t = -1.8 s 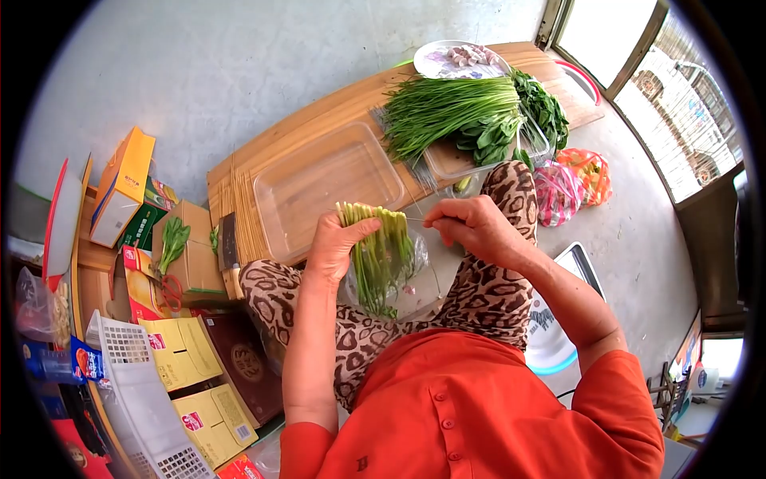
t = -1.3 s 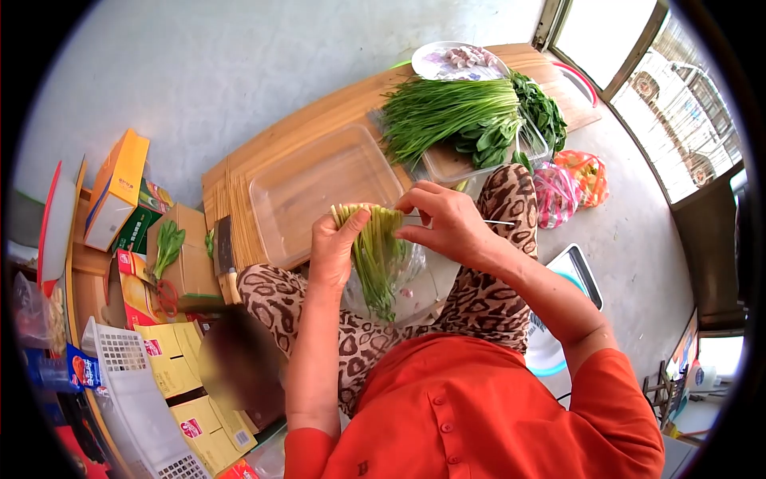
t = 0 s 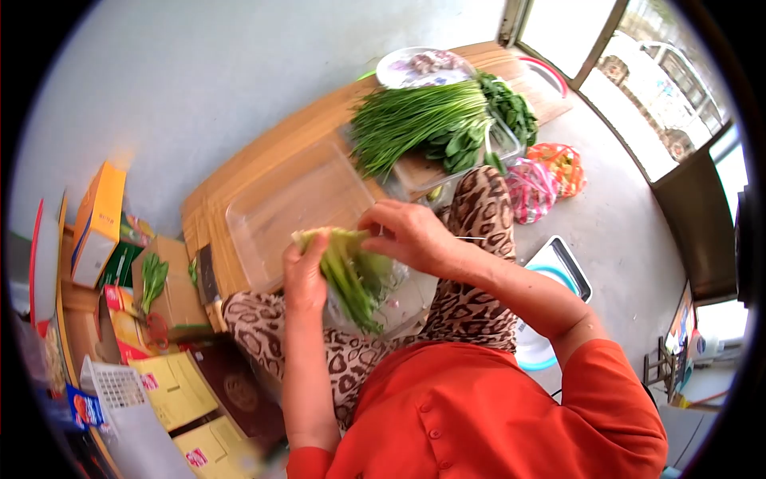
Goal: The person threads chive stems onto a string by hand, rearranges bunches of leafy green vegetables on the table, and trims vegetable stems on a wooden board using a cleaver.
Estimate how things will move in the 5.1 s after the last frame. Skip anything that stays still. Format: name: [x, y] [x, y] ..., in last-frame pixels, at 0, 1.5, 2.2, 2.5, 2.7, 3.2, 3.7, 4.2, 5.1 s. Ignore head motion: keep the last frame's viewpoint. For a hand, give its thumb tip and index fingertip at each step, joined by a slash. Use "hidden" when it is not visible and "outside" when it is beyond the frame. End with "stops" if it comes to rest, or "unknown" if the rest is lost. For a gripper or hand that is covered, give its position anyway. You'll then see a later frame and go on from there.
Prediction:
metal skewer of chives: [348, 268] [424, 114] stops
left hand: [321, 234]/[328, 232] [307, 237]/[313, 234] [314, 245]/[319, 242] [306, 255]/[311, 251] [307, 255]/[312, 253] [326, 262]/[329, 259] [339, 265]/[340, 263] [346, 269]/[346, 265] [353, 272]/[352, 269]
right hand: [372, 244]/[371, 227] [490, 114]/[488, 111] [489, 202]/[483, 205] [524, 190]/[520, 193] [548, 153]/[548, 157] [494, 87]/[518, 85] [487, 101]/[511, 83] [496, 107]/[519, 100] [516, 93]/[522, 86]

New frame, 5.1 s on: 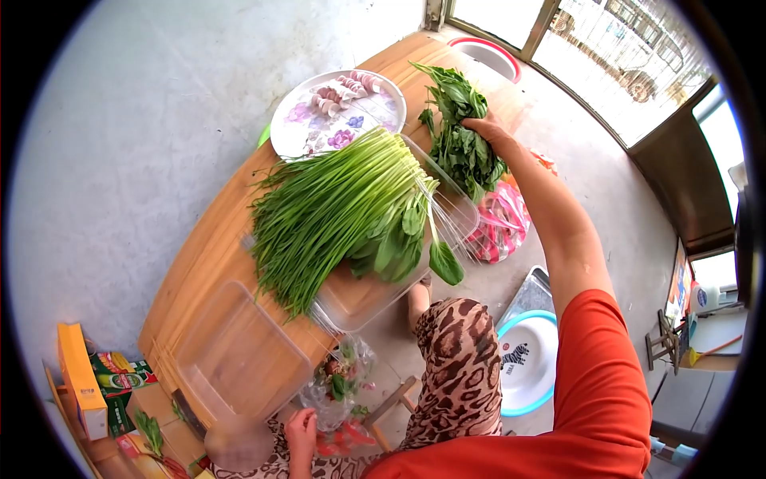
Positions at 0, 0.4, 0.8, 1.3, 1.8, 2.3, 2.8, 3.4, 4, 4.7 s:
metal skewer of chives: [337, 194] [337, 194] [337, 194] [337, 194] [337, 194] [337, 194] [337, 194] [337, 194] [337, 194] [347, 212]
clear tray of skewered greens: [365, 236] [365, 236] [365, 236] [365, 236] [365, 236] [365, 236] [365, 236] [365, 236] [365, 236] [383, 244]
large bunch of leafy greens: [462, 132] [474, 107] [410, 109] [217, 345] [238, 349] stops
single leafy green sprig: hidden hidden hidden [430, 136] [430, 136] [430, 136] [432, 130] [214, 317] hidden hidden
left hand: [314, 417]/[313, 412] [315, 420]/[313, 414] [318, 431]/[316, 425] [317, 440]/[313, 433] [324, 440]/[319, 431] [322, 430]/[321, 423] [321, 420]/[319, 414] [328, 434]/[325, 426] [326, 441]/[323, 434] [331, 439]/[327, 433]
right hand: [463, 120]/[469, 104] [481, 88]/[478, 79] [420, 57]/[397, 61] [199, 368]/[206, 341] [258, 376]/[264, 355] [449, 147]/[451, 144] [446, 149]/[454, 146] [254, 302]/[256, 293] [370, 291]/[368, 293] [418, 286]/[420, 286]

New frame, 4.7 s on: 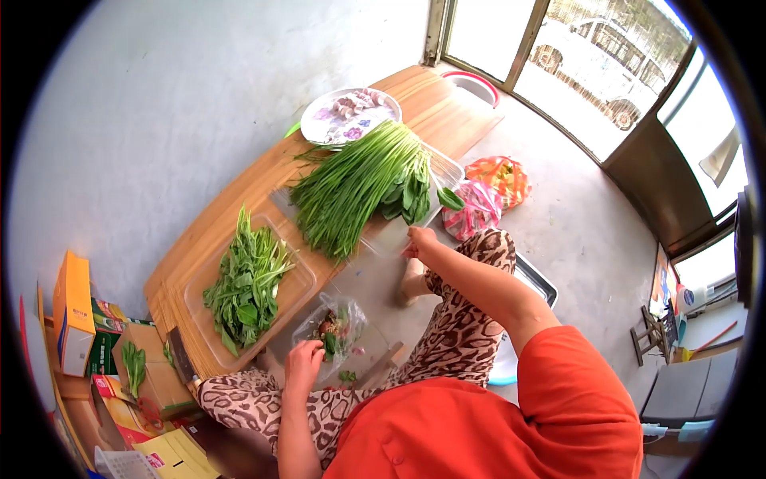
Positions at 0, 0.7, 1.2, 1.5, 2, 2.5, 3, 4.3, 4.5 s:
metal skewer of chives: [357, 171] [438, 131] [442, 107] stops
clear tray of skewered greens: [381, 192] [461, 149] [459, 121] stops
large bunch of leafy greens: [248, 283] [248, 283] [248, 283] [248, 283] [248, 283] [248, 283] [250, 280] [243, 285] [218, 289]
left hand: [322, 351]/[320, 345] [324, 358]/[322, 351] [330, 361]/[328, 356] [329, 357]/[327, 351] [322, 362]/[320, 356] [271, 303]/[237, 278] [280, 274]/[238, 249] [243, 275]/[233, 261] [217, 275]/[213, 262]
right hand: [406, 230]/[407, 234] [470, 183]/[470, 183] [475, 150]/[475, 156] [478, 157]/[478, 164] [394, 197]/[390, 200] [315, 275]/[321, 275] [307, 279]/[315, 282] stops

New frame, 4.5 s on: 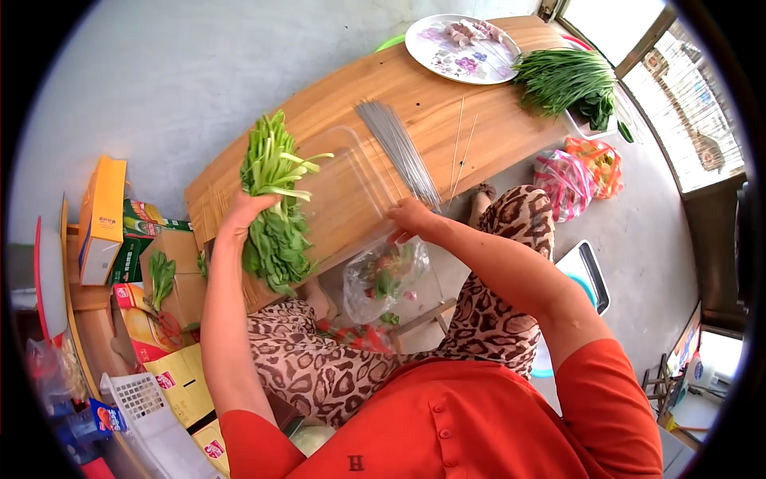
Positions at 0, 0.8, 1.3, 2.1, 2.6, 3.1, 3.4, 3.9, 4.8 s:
large bunch of leafy greens: [275, 206] [266, 242] [291, 221] [286, 228] [286, 228] [286, 228] [286, 228] [268, 202] [273, 225]
clear rectangular plastic tray: [318, 206] [370, 95] [361, 89] [360, 98] stops
cleaver with wooden handle: [217, 273] [217, 273] [217, 273] [217, 275] [207, 273] [371, 190] [399, 183] [390, 205] [386, 213]
small handful of leafy stems: hidden hidden hidden hidden hidden hidden hidden [296, 220] [262, 225]
left hand: [279, 194]/[276, 177] [273, 245]/[263, 227] [303, 239]/[289, 190] [235, 302]/[227, 307] [224, 302]/[226, 305] [377, 272]/[375, 258] [329, 255]/[330, 250] [296, 223]/[299, 211] [264, 214]/[263, 202]
right hand: [385, 213]/[387, 219] [443, 128]/[438, 132] [431, 114]/[429, 117] [440, 120]/[439, 122] [400, 176]/[394, 174] [364, 240]/[361, 238] [405, 216]/[406, 220] [399, 232]/[404, 237] [402, 244]/[406, 246]

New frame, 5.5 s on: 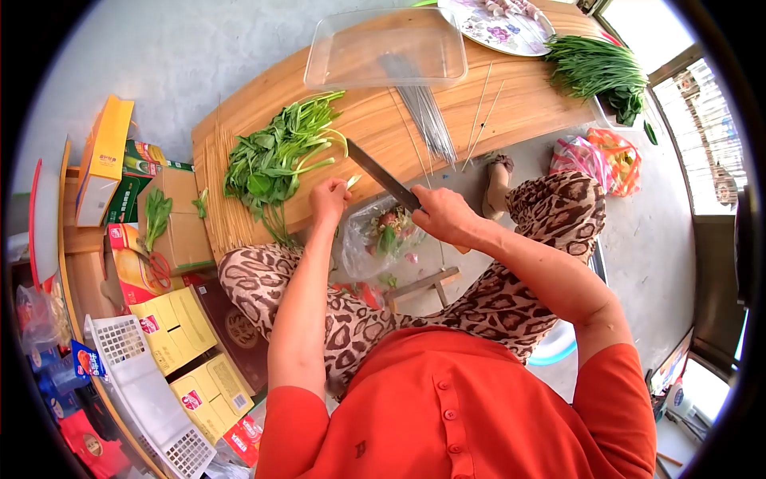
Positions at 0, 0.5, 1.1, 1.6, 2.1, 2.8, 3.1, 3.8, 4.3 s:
cleaver with wooden handle: [389, 180] [380, 194] [372, 191] [396, 167] [392, 177] [379, 187] [378, 187] [369, 184] [390, 171]
small handful of leafy stems: [337, 192] [340, 191] [339, 188] [311, 170] [326, 181] [332, 183] [332, 183] [330, 176] [319, 166]
left hand: [342, 185]/[347, 186] [344, 184]/[347, 184] [344, 185]/[345, 185] [317, 170]/[313, 160] [336, 182]/[332, 178] [346, 181]/[338, 187] [347, 181]/[339, 188] [342, 178]/[334, 178] [330, 163]/[322, 161]
right hand: [413, 213]/[421, 204] [403, 222]/[416, 214] [410, 219]/[412, 216] [422, 203]/[427, 196] [415, 211]/[423, 201] [405, 219]/[416, 211] [404, 218]/[415, 211] [406, 212]/[408, 209] [417, 202]/[423, 197]

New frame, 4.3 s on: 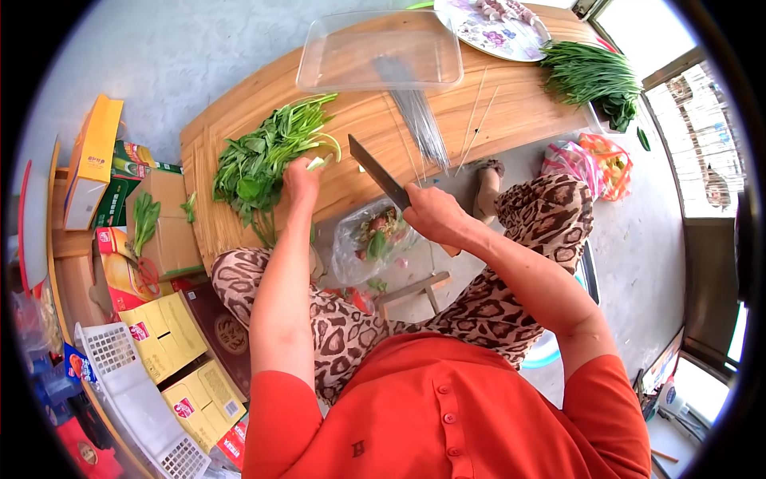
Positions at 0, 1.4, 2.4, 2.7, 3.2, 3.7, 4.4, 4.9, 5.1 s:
cleaver with wooden handle: [384, 177] [379, 178] [384, 185] [385, 185] [390, 191] [386, 192] [370, 191] [368, 183] [379, 183]
small handful of leafy stems: [310, 170] [302, 185] [244, 161] [298, 183] [328, 191] [331, 188] [328, 187] [313, 178] [315, 183]
left hand: [321, 168]/[313, 165] [309, 177]/[306, 182] [256, 140]/[251, 137] [313, 162]/[309, 154] [338, 192]/[335, 183] [333, 189]/[334, 180] [334, 188]/[339, 183] [318, 176]/[311, 172] [326, 179]/[314, 174]
right hand: [411, 210]/[417, 204] [408, 209]/[411, 205] [400, 225]/[414, 209] [408, 219]/[414, 210] [412, 224]/[419, 213] [409, 225]/[417, 216] [403, 223]/[406, 217] [404, 214]/[405, 212] [407, 214]/[413, 207]

